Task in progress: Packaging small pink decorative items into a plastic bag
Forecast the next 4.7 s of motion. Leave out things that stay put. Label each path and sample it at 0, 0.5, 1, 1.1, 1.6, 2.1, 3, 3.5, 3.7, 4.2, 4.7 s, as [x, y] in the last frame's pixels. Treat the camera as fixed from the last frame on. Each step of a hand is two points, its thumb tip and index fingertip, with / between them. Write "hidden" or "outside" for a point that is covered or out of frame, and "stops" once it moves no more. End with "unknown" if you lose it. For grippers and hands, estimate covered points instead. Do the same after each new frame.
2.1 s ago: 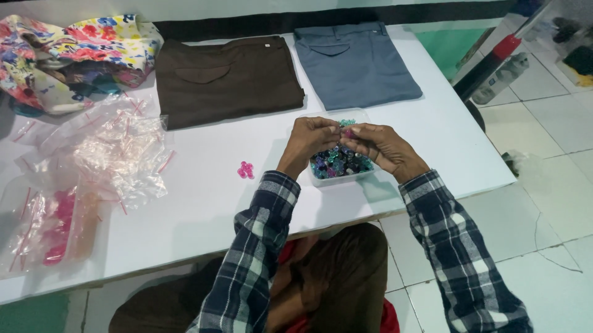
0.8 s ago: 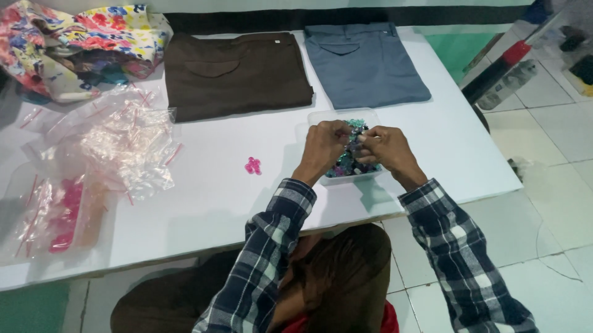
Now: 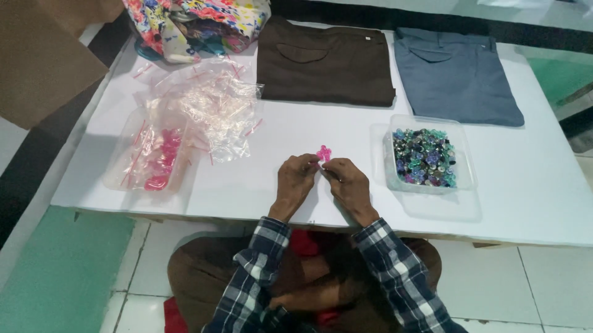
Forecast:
left hand: [315, 169]/[318, 160] [318, 172]/[321, 154] [314, 166]/[316, 149] [314, 165]/[316, 149] [352, 158]/[352, 148] [398, 159]/[411, 158] [402, 158]/[411, 161] [400, 164]/[409, 162] stops
right hand: [326, 171]/[324, 164] [328, 172]/[338, 151] [327, 168]/[334, 151] [325, 168]/[332, 150] [370, 171]/[375, 158] [441, 179]/[422, 179] [427, 164]/[423, 163] [424, 178]/[429, 169] [424, 176]/[420, 171] [440, 143]/[437, 139] [432, 179]/[427, 170]

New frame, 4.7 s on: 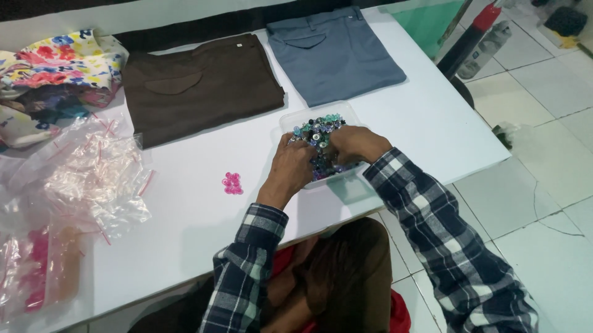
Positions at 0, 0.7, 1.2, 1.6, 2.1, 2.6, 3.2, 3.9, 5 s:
bunch of small pink beads: [232, 183] [232, 183] [232, 183] [232, 183] [232, 183] [232, 183] [232, 183] [225, 187] [224, 194]
left hand: [309, 162]/[315, 159] [308, 159]/[317, 154] [236, 172]/[236, 162] [229, 209]/[215, 190] [233, 206]/[217, 186] [229, 204]/[214, 185] [226, 201]/[215, 181] [223, 202]/[217, 185] [164, 230]/[156, 211]
right hand: [341, 166]/[335, 158] [332, 152]/[325, 141] [286, 171]/[285, 163] [236, 207]/[233, 202] [235, 206]/[237, 190] [237, 204]/[239, 182] [236, 197]/[231, 174] [225, 200]/[224, 172] [161, 218]/[147, 208]

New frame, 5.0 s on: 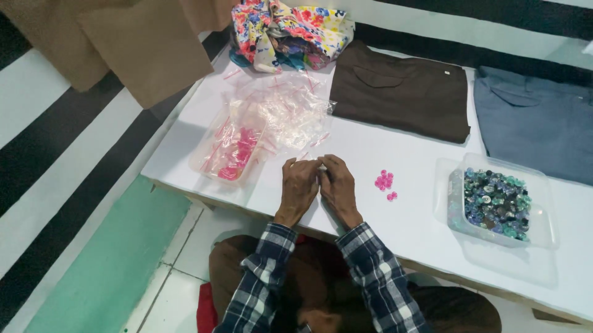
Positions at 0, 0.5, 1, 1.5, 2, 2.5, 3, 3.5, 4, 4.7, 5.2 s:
small clear zip bag: [317, 155] [353, 174] [398, 182] [397, 172] [397, 177] [401, 175] [403, 183] [407, 196] [390, 180] [387, 188] [369, 187]
left hand: [315, 181]/[321, 164] [343, 175]/[341, 170] [388, 181]/[386, 175] [400, 183]/[394, 175] [385, 178]/[390, 171] [391, 180]/[398, 166] [406, 190]/[418, 167] [395, 200]/[403, 196] [381, 178]/[385, 175] [379, 193]/[378, 193] [365, 182]/[363, 180]
right hand: [323, 172]/[320, 158] [371, 172]/[367, 165] [415, 182]/[414, 179] [394, 184]/[393, 180] [407, 184]/[408, 175] [406, 187]/[409, 169] [409, 193]/[407, 189] [418, 208]/[413, 196] [394, 198]/[398, 170] [394, 198]/[387, 192] [404, 199]/[407, 185]

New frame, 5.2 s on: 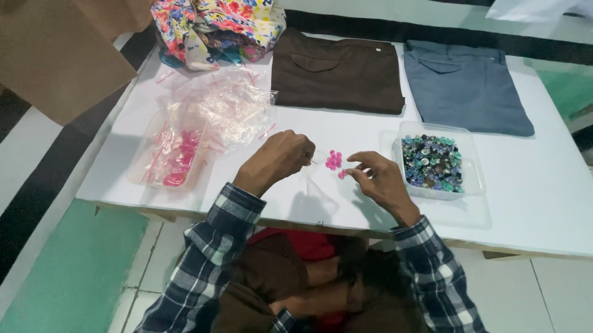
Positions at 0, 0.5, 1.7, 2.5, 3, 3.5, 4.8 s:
bunch of small pink beads: [335, 161] [335, 161] [335, 161] [335, 161] [335, 161] [335, 161] [307, 176]
right hand: [348, 173]/[349, 159] [341, 176]/[340, 171] [322, 157]/[321, 148] [342, 165]/[341, 156] [339, 157]/[341, 143] [334, 147]/[330, 134] [322, 155]/[317, 145]

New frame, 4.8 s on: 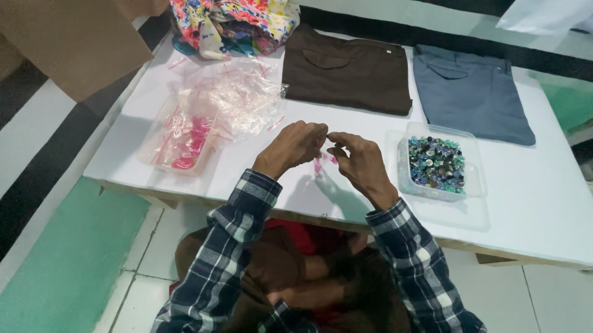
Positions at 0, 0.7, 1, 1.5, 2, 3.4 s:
bunch of small pink beads: [318, 167] [312, 165] [312, 166] [311, 166] [305, 161] [312, 166]
small clear zip bag: [320, 160] [315, 157] [316, 158] [315, 158] [308, 154] [314, 161]
left hand: [318, 154]/[317, 149] [311, 154]/[309, 147] [311, 155]/[309, 148] [311, 155]/[310, 148] [303, 150]/[302, 144] [314, 154]/[312, 148]
right hand: [333, 149]/[329, 139] [341, 164]/[341, 156] [347, 162]/[348, 157] [343, 150]/[346, 144] [338, 154]/[338, 142] [326, 156]/[324, 150]

